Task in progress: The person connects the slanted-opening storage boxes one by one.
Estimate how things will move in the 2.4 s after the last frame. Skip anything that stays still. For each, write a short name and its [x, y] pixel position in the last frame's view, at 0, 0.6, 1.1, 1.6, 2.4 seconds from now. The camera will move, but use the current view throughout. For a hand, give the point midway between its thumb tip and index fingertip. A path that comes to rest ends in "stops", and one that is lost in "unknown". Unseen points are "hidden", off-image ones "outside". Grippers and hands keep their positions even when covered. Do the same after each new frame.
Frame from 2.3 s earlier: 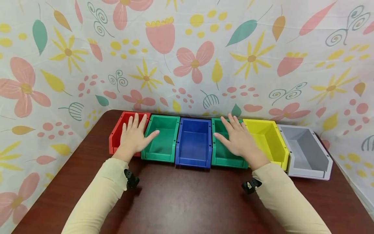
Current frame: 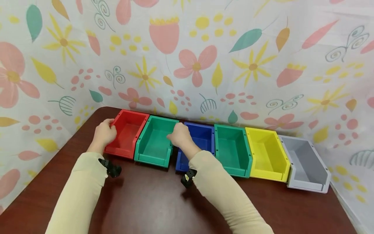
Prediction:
green storage box: [157, 141] [158, 137] [158, 133] stops
right hand: [177, 137] [180, 130] [181, 126] [178, 125] [159, 120]

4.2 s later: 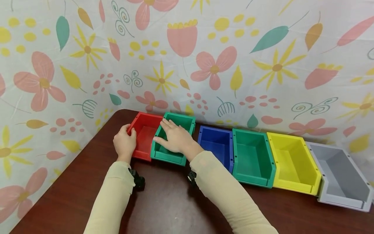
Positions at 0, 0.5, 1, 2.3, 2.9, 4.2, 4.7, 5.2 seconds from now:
red storage box: [144, 135] [145, 135] [145, 135] [145, 137] [135, 136] stops
blue storage box: [216, 148] [216, 148] [216, 148] [216, 148] [216, 148] [216, 148] [214, 157] [210, 154]
left hand: [137, 126] [137, 126] [136, 126] [137, 127] [153, 121] [169, 128] [168, 127] [166, 126]

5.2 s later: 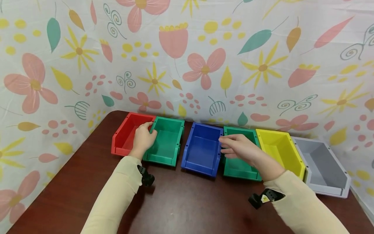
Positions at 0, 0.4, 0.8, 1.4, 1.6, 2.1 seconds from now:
blue storage box: [202, 150] [200, 146] [198, 146] [199, 140] stops
right hand: [226, 138] [220, 135] [218, 140] [221, 129] stops

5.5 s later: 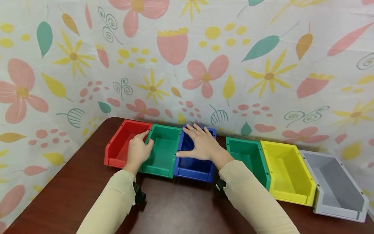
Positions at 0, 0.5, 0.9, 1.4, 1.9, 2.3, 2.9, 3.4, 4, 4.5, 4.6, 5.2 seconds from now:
green storage box: [162, 151] [166, 154] [165, 156] [166, 158] [166, 161] [148, 165] stops
blue storage box: hidden [195, 155] [195, 156] [196, 157] [196, 157] [196, 157] [196, 157] [193, 156] [187, 156] stops
green storage box: [248, 161] [248, 161] [248, 161] [248, 161] [248, 161] [248, 161] [248, 161] [248, 169] [231, 163] [230, 162] [229, 162] [228, 158]
left hand: [157, 135] [157, 135] [157, 134] [157, 134] [157, 135] [163, 134] [188, 138] [187, 139] [181, 137] [180, 140] stops

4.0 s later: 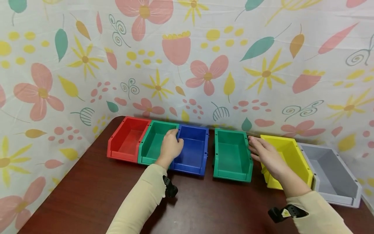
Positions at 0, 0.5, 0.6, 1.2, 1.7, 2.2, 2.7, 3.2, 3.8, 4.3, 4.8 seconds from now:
green storage box: [233, 155] [231, 155] [231, 155] [230, 151] [230, 148] [227, 147] [226, 146] [227, 147] [227, 147] [227, 148] hidden
right hand: [257, 138] [252, 144] [252, 146] [253, 143] [253, 140] [252, 137] [249, 135] [247, 131] [216, 134] [214, 136] unknown

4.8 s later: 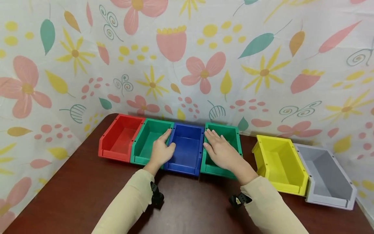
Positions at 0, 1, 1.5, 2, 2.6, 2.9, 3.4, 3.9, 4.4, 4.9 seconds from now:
green storage box: hidden hidden [220, 154] [220, 155] [212, 151] stops
yellow storage box: [281, 164] [281, 164] [281, 164] [281, 164] [281, 164] [281, 164] [281, 164] [278, 163] [273, 160] [266, 157]
left hand: [178, 135] [178, 134] [178, 134] [178, 134] [172, 133] [173, 133] [204, 145] [202, 145] [203, 146] [202, 143]

